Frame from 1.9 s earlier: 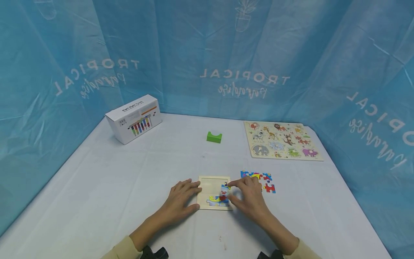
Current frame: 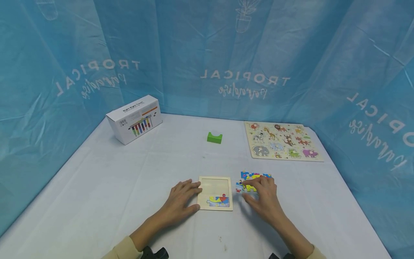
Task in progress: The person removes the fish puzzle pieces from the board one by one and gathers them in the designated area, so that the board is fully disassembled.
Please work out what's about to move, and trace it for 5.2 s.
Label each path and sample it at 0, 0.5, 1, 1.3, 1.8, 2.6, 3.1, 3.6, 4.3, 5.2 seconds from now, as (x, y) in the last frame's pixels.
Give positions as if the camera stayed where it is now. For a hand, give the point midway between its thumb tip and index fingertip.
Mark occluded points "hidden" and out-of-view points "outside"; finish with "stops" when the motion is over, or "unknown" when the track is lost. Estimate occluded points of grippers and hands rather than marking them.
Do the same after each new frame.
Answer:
light blue puzzle piece with fish mouth and crab: (240, 187) (244, 190) (245, 193) (246, 195) stops
right hand: (238, 189) (241, 191) (244, 195) (245, 196) (245, 198) (246, 199) (246, 200) (245, 199) (240, 195) (233, 192)

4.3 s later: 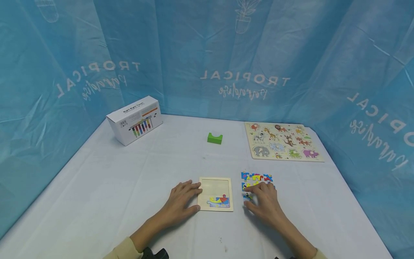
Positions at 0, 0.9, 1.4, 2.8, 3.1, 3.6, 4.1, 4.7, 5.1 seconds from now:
right hand: (240, 196) (233, 193) (229, 193) (219, 194) (217, 195) (215, 199) stops

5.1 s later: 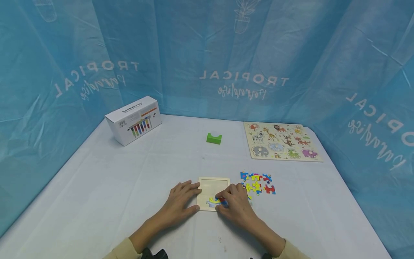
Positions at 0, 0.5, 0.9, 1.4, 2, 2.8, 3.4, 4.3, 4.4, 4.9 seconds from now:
yellow and blue fish belly puzzle piece: (214, 202) (214, 202) (214, 202) (214, 202) (214, 202) (213, 202) (216, 199) (235, 196) (237, 195) (246, 196)
right hand: (212, 201) (212, 201) (212, 201) (212, 201) (212, 201) (211, 200) (214, 198) (233, 196) (235, 196) (244, 197)

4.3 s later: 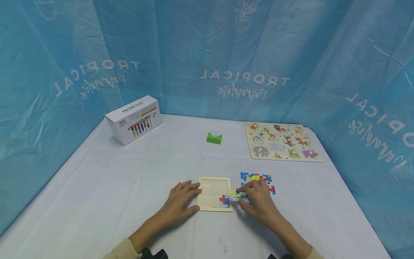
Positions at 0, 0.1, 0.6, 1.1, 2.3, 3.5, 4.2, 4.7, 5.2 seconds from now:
yellow and blue fish belly puzzle piece: (235, 196) (237, 196) (247, 196) (255, 198) (260, 200) (264, 201) stops
right hand: (233, 196) (235, 196) (244, 197) (253, 198) (259, 201) (245, 199) (231, 198) (224, 199) (223, 200)

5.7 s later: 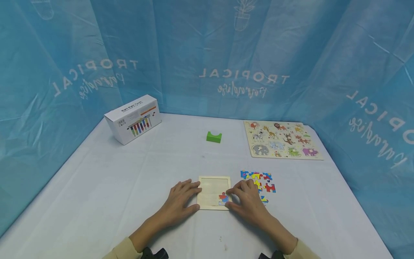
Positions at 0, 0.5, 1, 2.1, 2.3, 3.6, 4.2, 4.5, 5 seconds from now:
red and blue fish tail puzzle piece: (224, 199) (224, 197) (223, 196) (225, 195) (227, 194) (246, 193) (258, 193) (264, 194) (271, 197)
right hand: (222, 197) (220, 197) (220, 197) (222, 195) (224, 194) (243, 194) (256, 194) (261, 196) (268, 198)

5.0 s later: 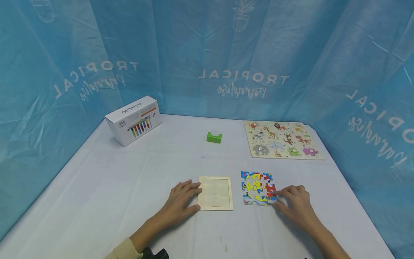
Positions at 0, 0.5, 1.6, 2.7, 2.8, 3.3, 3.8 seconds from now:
right hand: (269, 198) (271, 200) (269, 193) (263, 172) (262, 171) (257, 164) unknown

